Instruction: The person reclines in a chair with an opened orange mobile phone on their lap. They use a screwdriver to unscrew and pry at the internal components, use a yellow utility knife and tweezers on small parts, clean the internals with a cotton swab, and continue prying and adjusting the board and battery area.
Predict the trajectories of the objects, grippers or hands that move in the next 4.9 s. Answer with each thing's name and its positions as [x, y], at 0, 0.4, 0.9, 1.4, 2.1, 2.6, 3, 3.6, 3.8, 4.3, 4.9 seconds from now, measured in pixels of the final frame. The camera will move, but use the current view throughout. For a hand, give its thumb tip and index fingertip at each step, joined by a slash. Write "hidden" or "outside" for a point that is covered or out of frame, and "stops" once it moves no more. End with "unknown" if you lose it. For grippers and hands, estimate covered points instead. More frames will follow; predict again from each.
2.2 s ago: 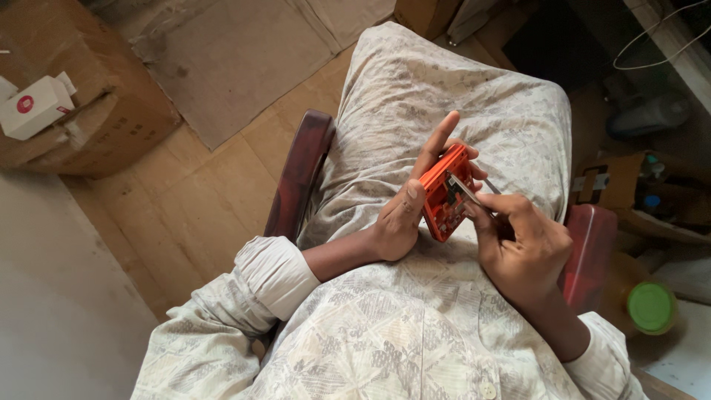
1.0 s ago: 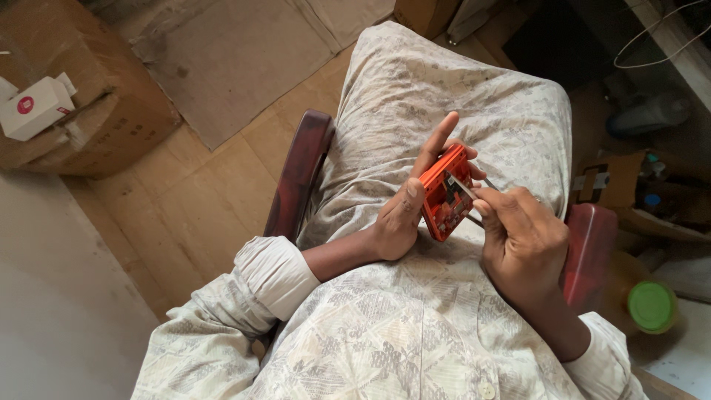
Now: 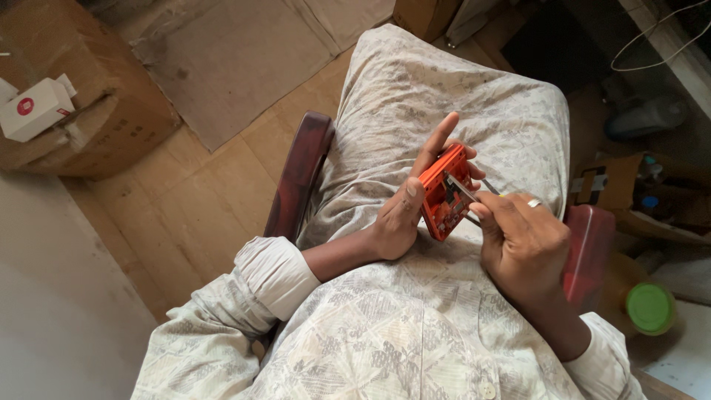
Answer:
thin metal screwdriver: [465, 192] [468, 195] [469, 197] [479, 201] [472, 190] [470, 190] [482, 205] [485, 209] [488, 199] [469, 195] [461, 197]
right hand: [468, 206]/[481, 193] [466, 206]/[481, 203] [465, 208]/[479, 202] [469, 206]/[487, 195] [476, 198]/[487, 193] [470, 200]/[483, 194] [466, 202]/[483, 191] [471, 218]/[501, 208] [484, 206]/[500, 198] [472, 204]/[480, 198] [467, 208]/[468, 203]

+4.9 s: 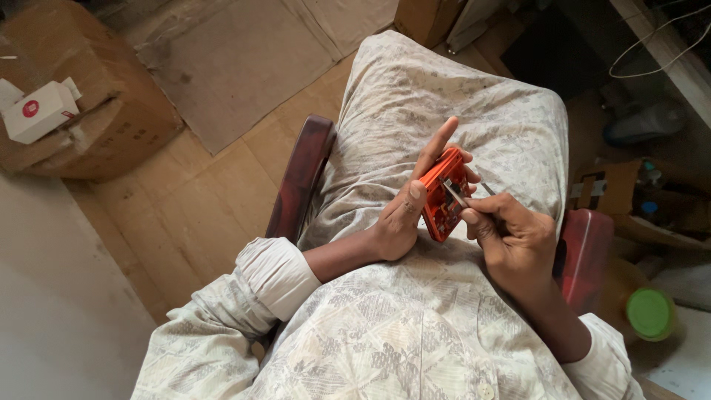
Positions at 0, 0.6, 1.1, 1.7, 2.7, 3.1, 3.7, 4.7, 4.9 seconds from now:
thin metal screwdriver: [460, 200] [468, 198] [469, 197] [469, 197] [469, 198] [478, 209] [471, 202] stops
right hand: [466, 211]/[467, 206] [472, 204]/[477, 193] [472, 206]/[481, 199] [470, 207]/[479, 197] [468, 209]/[480, 204] [469, 210]/[483, 209] [466, 208]/[478, 207] [475, 204]/[486, 199] [468, 207]/[483, 201]

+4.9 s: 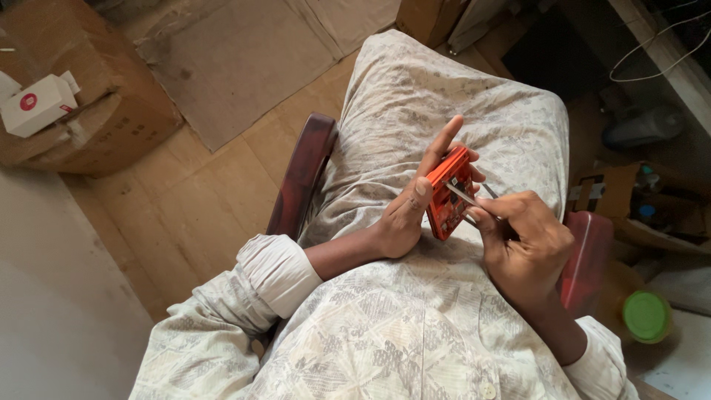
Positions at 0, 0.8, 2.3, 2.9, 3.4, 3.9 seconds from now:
opened orange mobile phone: [450, 192] [397, 163] [381, 179] stops
thin metal screwdriver: [469, 200] [524, 193] [489, 190] [468, 174] [465, 187] [462, 189]
yellow utility knife: [491, 192] [491, 192] hidden [485, 193] [502, 194] [515, 199]
left hand: [415, 183]/[455, 119] [375, 104]/[434, 114] [478, 196]/[485, 215] [454, 184]/[471, 199] [448, 188]/[462, 208] [445, 188]/[461, 210]
right hand: [469, 207]/[483, 201] [516, 199]/[512, 195] [505, 185]/[489, 180] [487, 205]/[496, 199] [510, 207]/[512, 201] [508, 204]/[491, 189]

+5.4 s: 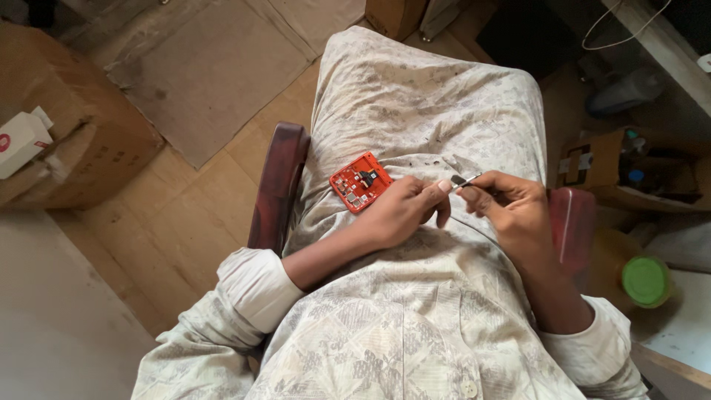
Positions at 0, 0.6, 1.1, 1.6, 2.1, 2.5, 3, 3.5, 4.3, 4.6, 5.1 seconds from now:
thin metal screwdriver: [453, 187] [450, 191] [458, 194] [465, 194] [466, 186] [469, 190] [459, 185] [459, 193] [468, 198] [462, 191] [463, 183]
yellow utility knife: [461, 182] [467, 191] [472, 199] stops
left hand: [449, 184]/[435, 221] [446, 197]/[442, 218] [454, 204]/[439, 206] [457, 207]/[457, 200] [458, 196]/[462, 200] [464, 200]/[461, 200] [448, 196]/[455, 203] [452, 202]/[459, 193] [452, 203]/[462, 211] [445, 194]/[454, 209] [451, 181]/[464, 197]
right hand: [465, 189]/[460, 190] [479, 203]/[479, 193] [475, 195]/[477, 184] [500, 180]/[497, 186] [502, 169]/[500, 179] [506, 172]/[509, 184] [545, 158]/[532, 187] [489, 182]/[487, 172] [492, 194]/[499, 188] [490, 183]/[493, 182] [489, 170]/[493, 175]

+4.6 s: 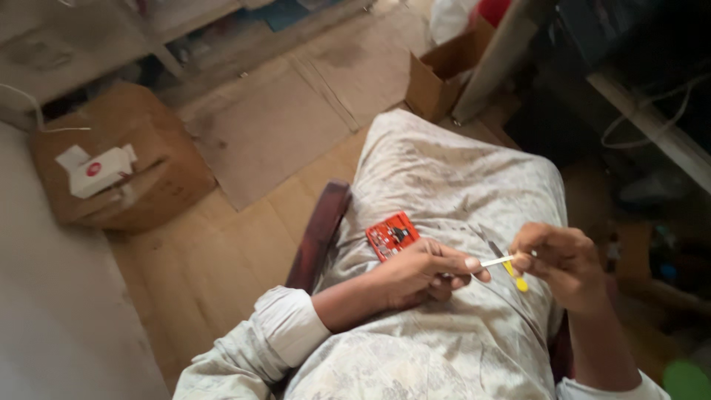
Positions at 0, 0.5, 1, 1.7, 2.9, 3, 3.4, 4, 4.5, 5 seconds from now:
thin metal screwdriver: [490, 263] [491, 256] [491, 246] [484, 244] stops
left hand: [474, 264]/[482, 280] [479, 253]/[492, 270] [478, 247]/[490, 258] [478, 252]/[482, 245] [480, 254]/[481, 256] [479, 251]/[481, 250] [471, 255]/[476, 245] [469, 261]/[472, 248] [476, 252]/[476, 247] [476, 251]/[472, 244]
right hand: [518, 259]/[521, 259] [517, 247]/[521, 252] [507, 251]/[514, 256] [509, 237]/[503, 234] [515, 220]/[502, 223] [515, 221]/[502, 222] [510, 223]/[498, 226] [552, 214]/[539, 222] [512, 233]/[507, 236] [516, 234]/[513, 230]

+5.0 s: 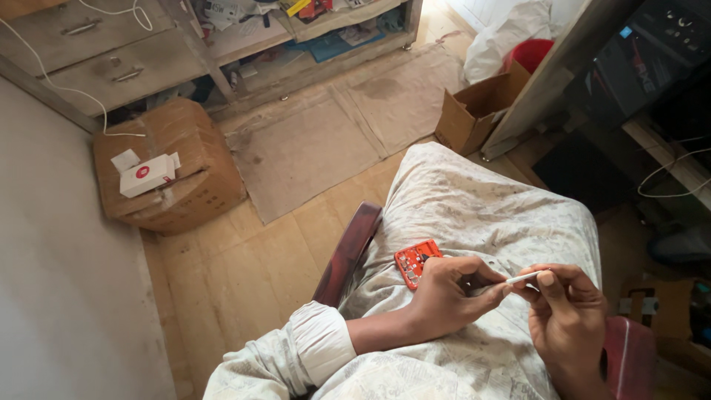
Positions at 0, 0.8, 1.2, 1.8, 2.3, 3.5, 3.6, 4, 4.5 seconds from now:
thin metal screwdriver: [515, 279] [518, 283] [524, 293] [522, 297] [518, 293] [522, 300] stops
left hand: [506, 289]/[501, 281] [508, 295]/[502, 288] [511, 307]/[508, 296] [512, 309]/[503, 306] [508, 302]/[507, 303] [509, 311]/[501, 309] [510, 311]/[501, 309] [509, 306]/[503, 310] [504, 307]/[503, 317]
right hand: [547, 276]/[544, 272] [552, 276]/[548, 269] [559, 286]/[549, 283] [569, 284]/[557, 287] [553, 287]/[542, 280] [551, 295]/[545, 298] [549, 293]/[545, 298] [552, 296]/[543, 296] [582, 301]/[575, 307]

